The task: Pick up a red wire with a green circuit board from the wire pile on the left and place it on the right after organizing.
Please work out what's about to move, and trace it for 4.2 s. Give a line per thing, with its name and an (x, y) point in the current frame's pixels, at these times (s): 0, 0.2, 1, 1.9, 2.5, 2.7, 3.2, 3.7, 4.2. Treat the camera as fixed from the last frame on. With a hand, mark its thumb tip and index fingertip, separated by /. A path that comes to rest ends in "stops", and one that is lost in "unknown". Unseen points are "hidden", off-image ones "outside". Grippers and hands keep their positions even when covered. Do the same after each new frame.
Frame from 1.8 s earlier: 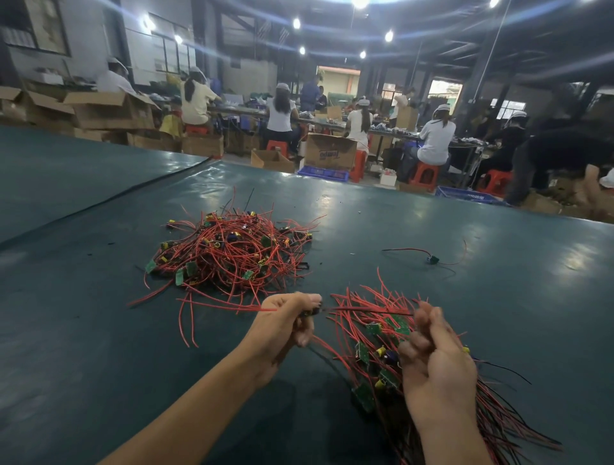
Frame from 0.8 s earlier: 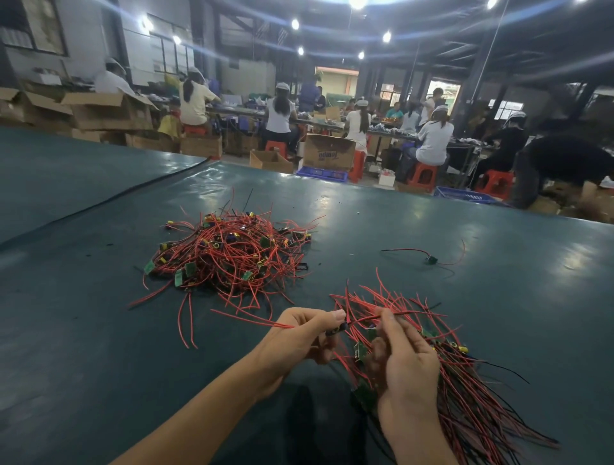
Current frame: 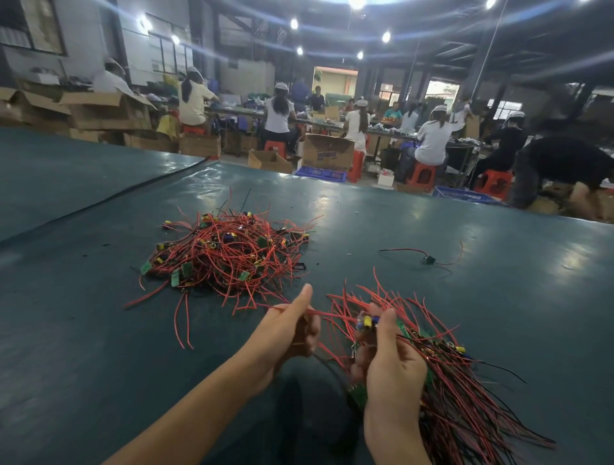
green circuit board with red and black wires: (367, 322) (412, 329) (402, 338) stops
green circuit board with red and black wires: hidden hidden hidden (324, 310) (345, 320) (357, 322) (348, 313) (336, 319) (333, 309)
left hand: (317, 285)/(316, 330) (284, 273)/(300, 307) (274, 304)/(270, 276) (321, 320)/(318, 324) (336, 332)/(322, 339) (351, 337)/(336, 360) (331, 299)/(357, 313) (325, 294)/(329, 308) (344, 309)/(349, 316)
right hand: (389, 307)/(358, 310) (427, 323)/(408, 327) (369, 330)/(381, 339) (329, 314)/(314, 315) (352, 311)/(350, 306) (364, 313)/(358, 313) (356, 313)/(349, 313) (350, 313)/(342, 311) (346, 313)/(341, 306)

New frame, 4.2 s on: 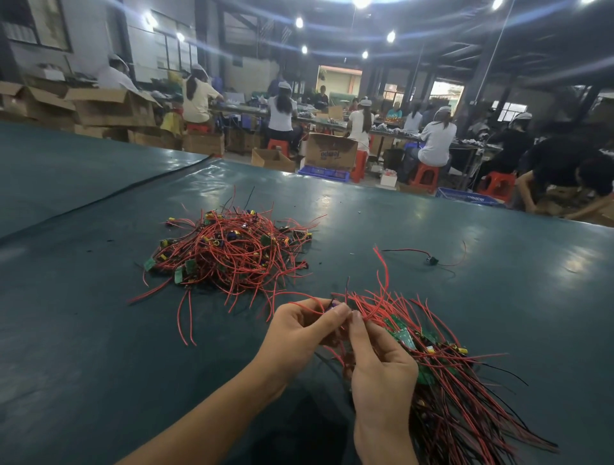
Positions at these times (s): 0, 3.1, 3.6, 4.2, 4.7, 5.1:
green circuit board with red and black wires: (337, 309) (357, 336) (343, 321) (356, 344) (361, 343) (352, 339)
right hand: (350, 313)/(345, 306) (388, 305)/(371, 307) (378, 305)/(367, 305) (383, 305)/(380, 301) (388, 304)/(380, 303) (359, 310)/(352, 317)

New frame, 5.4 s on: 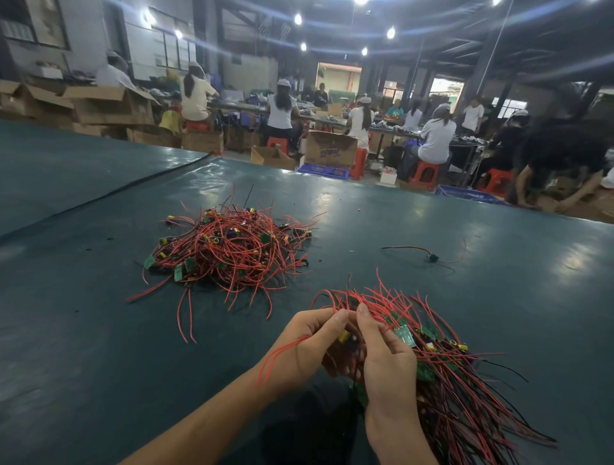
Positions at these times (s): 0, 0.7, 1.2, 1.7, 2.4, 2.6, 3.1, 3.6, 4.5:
green circuit board with red and black wires: (347, 337) (347, 324) (342, 316) (339, 314) (339, 309) (340, 309) (351, 322) (343, 311) (349, 317)
left hand: (348, 308)/(373, 329) (314, 284)/(348, 304) (327, 288)/(345, 314) (350, 308)/(355, 322) (346, 298)/(351, 320) (345, 299)/(346, 331) (352, 311)/(359, 331) (344, 300)/(352, 324) (350, 308)/(355, 333)
right hand: (355, 305)/(340, 315) (401, 304)/(355, 305) (379, 303)/(357, 301) (370, 303)/(357, 299) (325, 326)/(334, 296) (333, 316)/(338, 297) (362, 308)/(347, 303) (415, 300)/(399, 301) (423, 301)/(403, 298)

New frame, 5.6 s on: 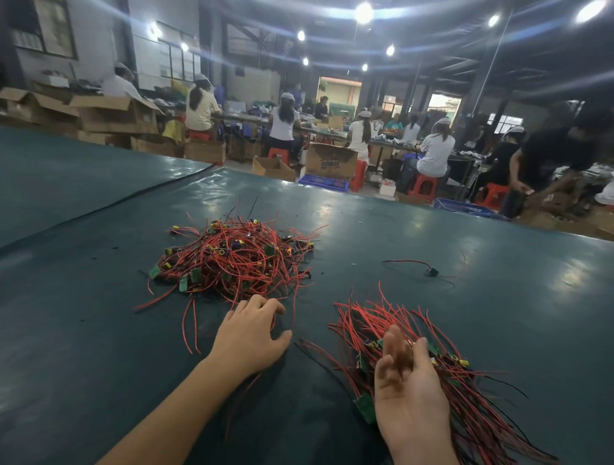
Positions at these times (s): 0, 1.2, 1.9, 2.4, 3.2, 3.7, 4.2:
green circuit board with red and black wires: hidden (338, 336) (369, 330) (352, 332) (351, 339) (349, 342) (339, 333)
left hand: (293, 327)/(284, 307) (344, 323)/(338, 319) (384, 369)/(365, 381) (345, 316)/(341, 343) (364, 333)/(349, 357) (358, 336)/(352, 367) (342, 318)/(339, 351)
right hand: (415, 334)/(392, 329) (345, 322)/(334, 336) (379, 326)/(378, 328) (357, 325)/(351, 323) (355, 327)/(340, 336) (357, 330)/(333, 335) (413, 322)/(394, 317)

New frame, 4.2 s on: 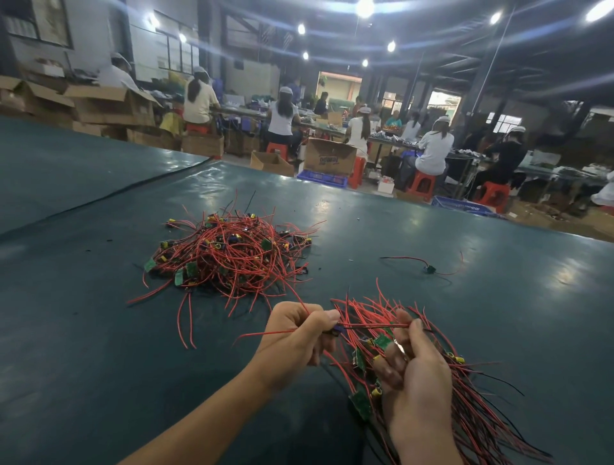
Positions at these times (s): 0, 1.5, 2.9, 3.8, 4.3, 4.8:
green circuit board with red and black wires: (336, 328) (350, 346) (353, 333) hidden hidden hidden
left hand: (339, 313)/(335, 347) (361, 336)/(352, 368) (359, 319)/(353, 360) unknown
right hand: (410, 318)/(392, 313) (400, 320)/(378, 320) (357, 322)/(341, 326) unknown

